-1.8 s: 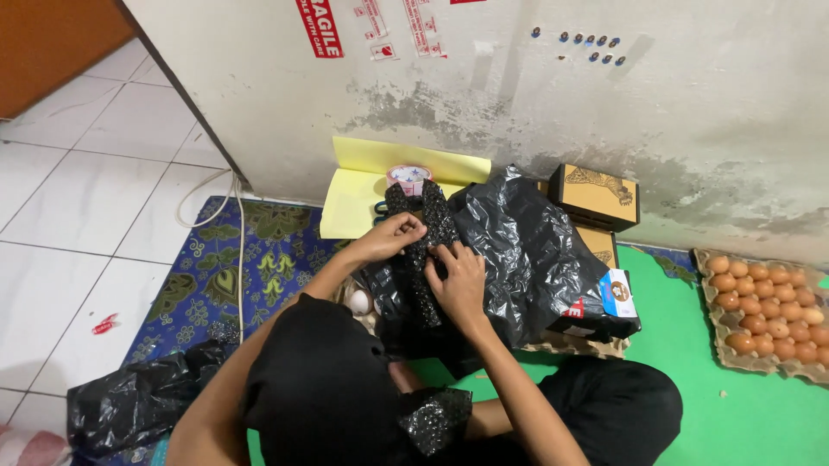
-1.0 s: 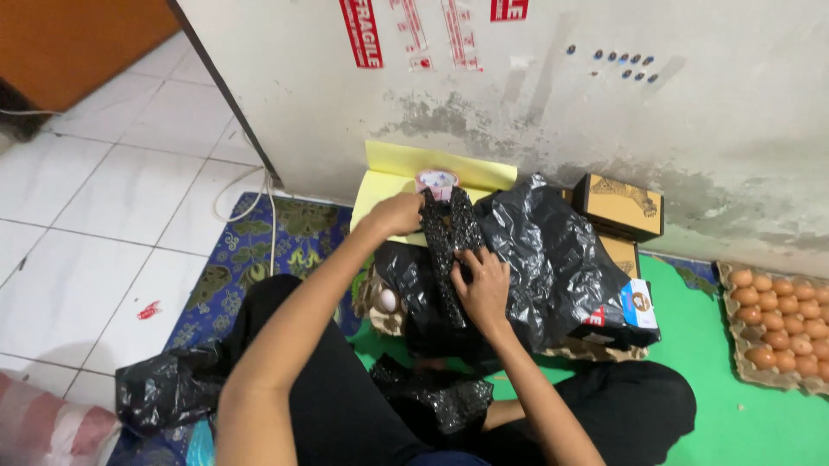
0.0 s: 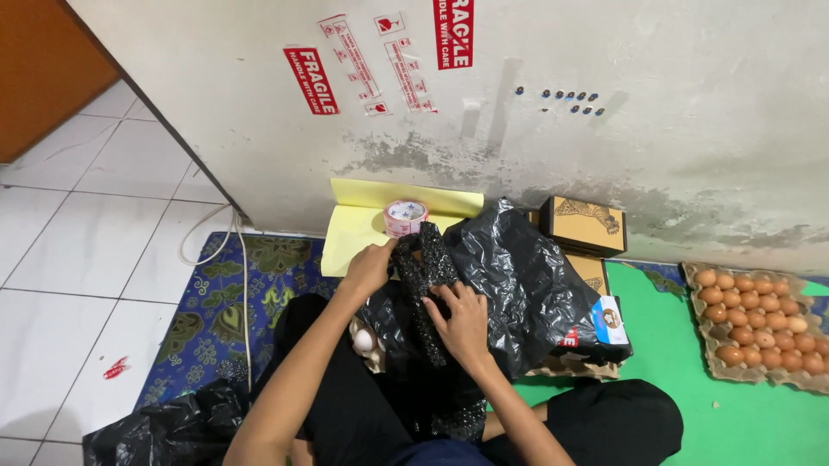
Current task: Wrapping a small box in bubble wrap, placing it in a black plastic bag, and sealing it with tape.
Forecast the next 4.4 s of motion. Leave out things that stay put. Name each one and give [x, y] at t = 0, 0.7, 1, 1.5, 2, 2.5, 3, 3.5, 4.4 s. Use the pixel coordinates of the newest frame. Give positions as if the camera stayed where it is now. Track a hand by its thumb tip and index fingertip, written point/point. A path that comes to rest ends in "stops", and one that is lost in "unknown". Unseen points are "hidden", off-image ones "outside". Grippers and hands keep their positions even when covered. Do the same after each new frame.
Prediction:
scissors with black and blue handles: hidden [329, 232] [383, 178] [418, 98] [432, 101] stops
left hand: [378, 271]/[391, 242] [332, 257]/[322, 243] [369, 205]/[375, 181] [406, 98]/[411, 94] [410, 93]/[414, 89] stops

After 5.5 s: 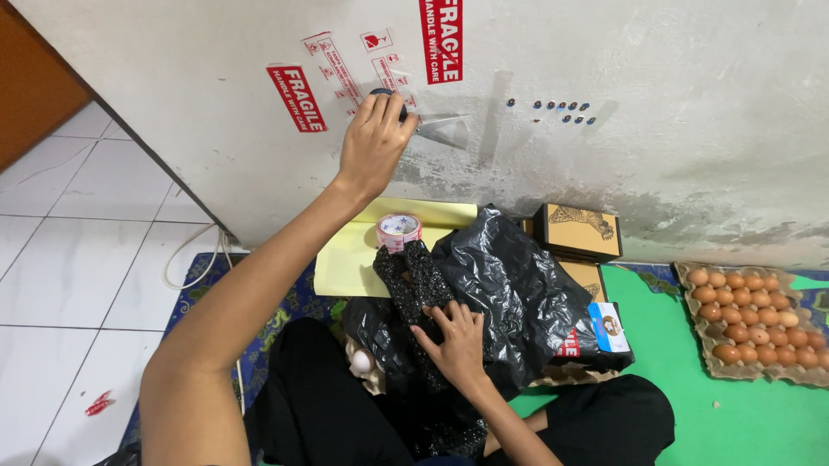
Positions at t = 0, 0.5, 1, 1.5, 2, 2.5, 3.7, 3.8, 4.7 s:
small box in black bubble wrap: [417, 302] [419, 302] [425, 307] [419, 298] [419, 295] [429, 292] [438, 300] [439, 300] [419, 303]
scissors with black and blue handles: [417, 124] [423, 93] [428, 223] [364, 293] [378, 291] [392, 311] hidden hidden hidden
small piece of clear tape: [462, 116] [462, 116] [462, 116] [462, 116] [462, 116] [462, 116] [471, 114] [471, 114] [418, 302]
left hand: [396, 124]/[404, 116] [403, 95]/[419, 83] [429, 280]/[432, 236] [369, 315]/[357, 317] [385, 327]/[370, 321] [440, 144]/[441, 143] [466, 119]/[467, 119] [468, 120]/[470, 119] [421, 301]/[419, 297]

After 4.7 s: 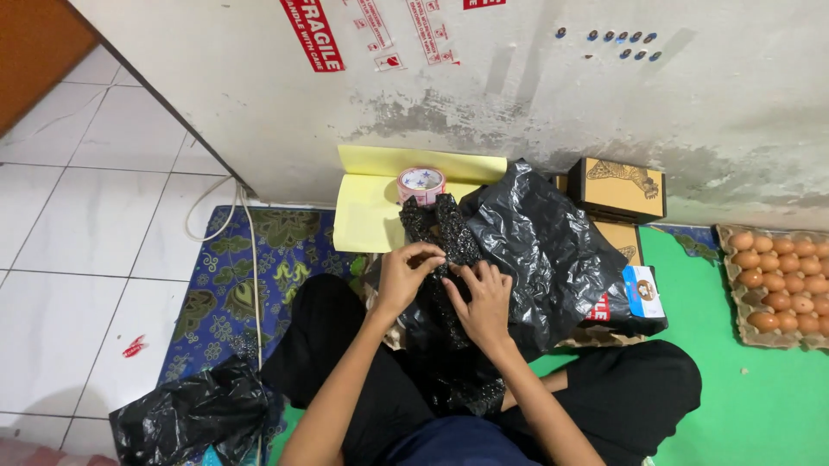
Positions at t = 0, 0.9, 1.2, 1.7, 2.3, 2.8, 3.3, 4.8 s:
left hand: [446, 259]/[444, 255] [447, 254]/[446, 251] [450, 262]/[452, 260] [444, 270]/[446, 267] [445, 266]/[449, 263] [446, 267]/[449, 264] [438, 274]/[443, 271] [433, 265]/[416, 249]
right hand: [443, 281]/[451, 270] [449, 280]/[456, 271] [448, 281]/[454, 277] [448, 280]/[454, 277] [448, 281]/[455, 278] [448, 282]/[455, 279] [448, 280]/[456, 279] [474, 274]/[483, 257]

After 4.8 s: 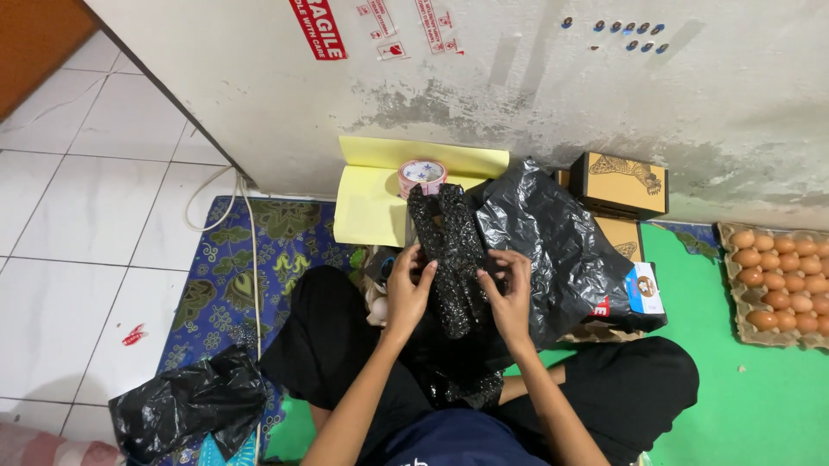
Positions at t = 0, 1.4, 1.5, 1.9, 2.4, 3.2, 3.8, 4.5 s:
small box in black bubble wrap: [448, 259] [481, 299] [460, 292] [375, 267] [407, 269] [518, 294] [521, 313] [505, 311]
black plastic bag: [547, 246] [547, 246] [547, 246] [506, 223] [500, 233] [482, 209] stops
left hand: [435, 263]/[419, 247] [450, 334]/[451, 253] [424, 323]/[428, 251] [351, 290]/[352, 296] [372, 298]/[386, 264] [486, 343]/[466, 258] [492, 352]/[492, 284] [481, 328]/[489, 278]
right hand: [477, 274]/[486, 257] [497, 275]/[495, 256] [491, 267]/[495, 245] [452, 287]/[474, 243] [470, 330]/[457, 322] [532, 332]/[591, 275] [534, 342]/[570, 295] [560, 335]/[559, 314]

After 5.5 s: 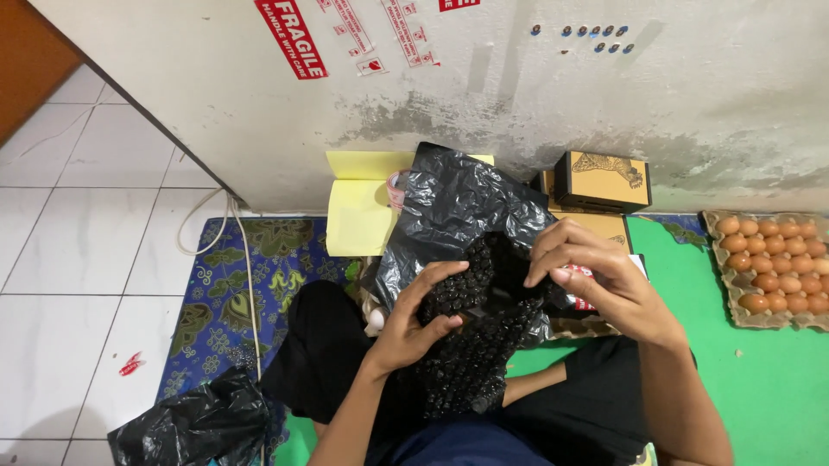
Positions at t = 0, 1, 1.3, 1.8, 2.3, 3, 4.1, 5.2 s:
small box in black bubble wrap: [479, 315] [481, 318] [497, 306] [490, 249] [498, 239] [497, 237] [517, 269] [505, 294]
left hand: [462, 321]/[466, 267] [450, 309]/[445, 255] [461, 303]/[452, 248] [481, 252]/[461, 207] [492, 249]/[473, 208] [490, 247]/[471, 211] [493, 331]/[490, 252] [498, 330]/[508, 292]
right hand: [556, 272]/[533, 286] [607, 284]/[589, 225] [591, 325]/[569, 245] [598, 279]/[542, 223] [499, 306]/[544, 245] [483, 291]/[545, 238] [519, 321]/[590, 265] [529, 318]/[568, 260]

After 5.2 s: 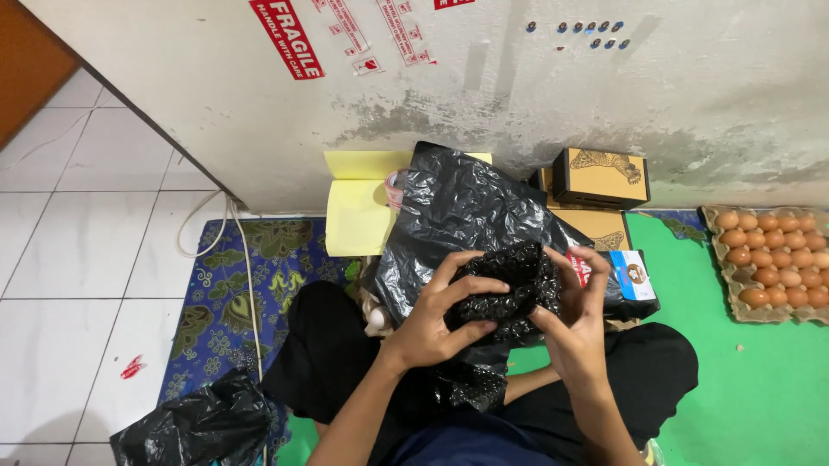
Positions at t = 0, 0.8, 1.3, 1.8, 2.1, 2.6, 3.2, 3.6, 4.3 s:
small box in black bubble wrap: [503, 293] [483, 272] [480, 280] [474, 280] [502, 267] [592, 255] [595, 270] [490, 280] [481, 284]
black plastic bag: [460, 220] [460, 220] [460, 220] [460, 220] [460, 220] [467, 259] [498, 267] [496, 221] [496, 221]
left hand: [496, 329]/[505, 291] [481, 264]/[478, 237] [473, 254]/[470, 226] [464, 239]/[478, 232] [440, 202]/[443, 183] [426, 268]/[393, 235] [459, 252]/[463, 240] [426, 238]/[424, 224] [481, 302]/[464, 245]
right hand: [527, 316]/[564, 257] [489, 261]/[506, 220] [492, 262]/[500, 242] [476, 275]/[491, 237] [538, 237]/[552, 217] [628, 237]/[607, 232] [632, 256]/[610, 254] [536, 260]/[558, 241] [531, 251]/[539, 226]

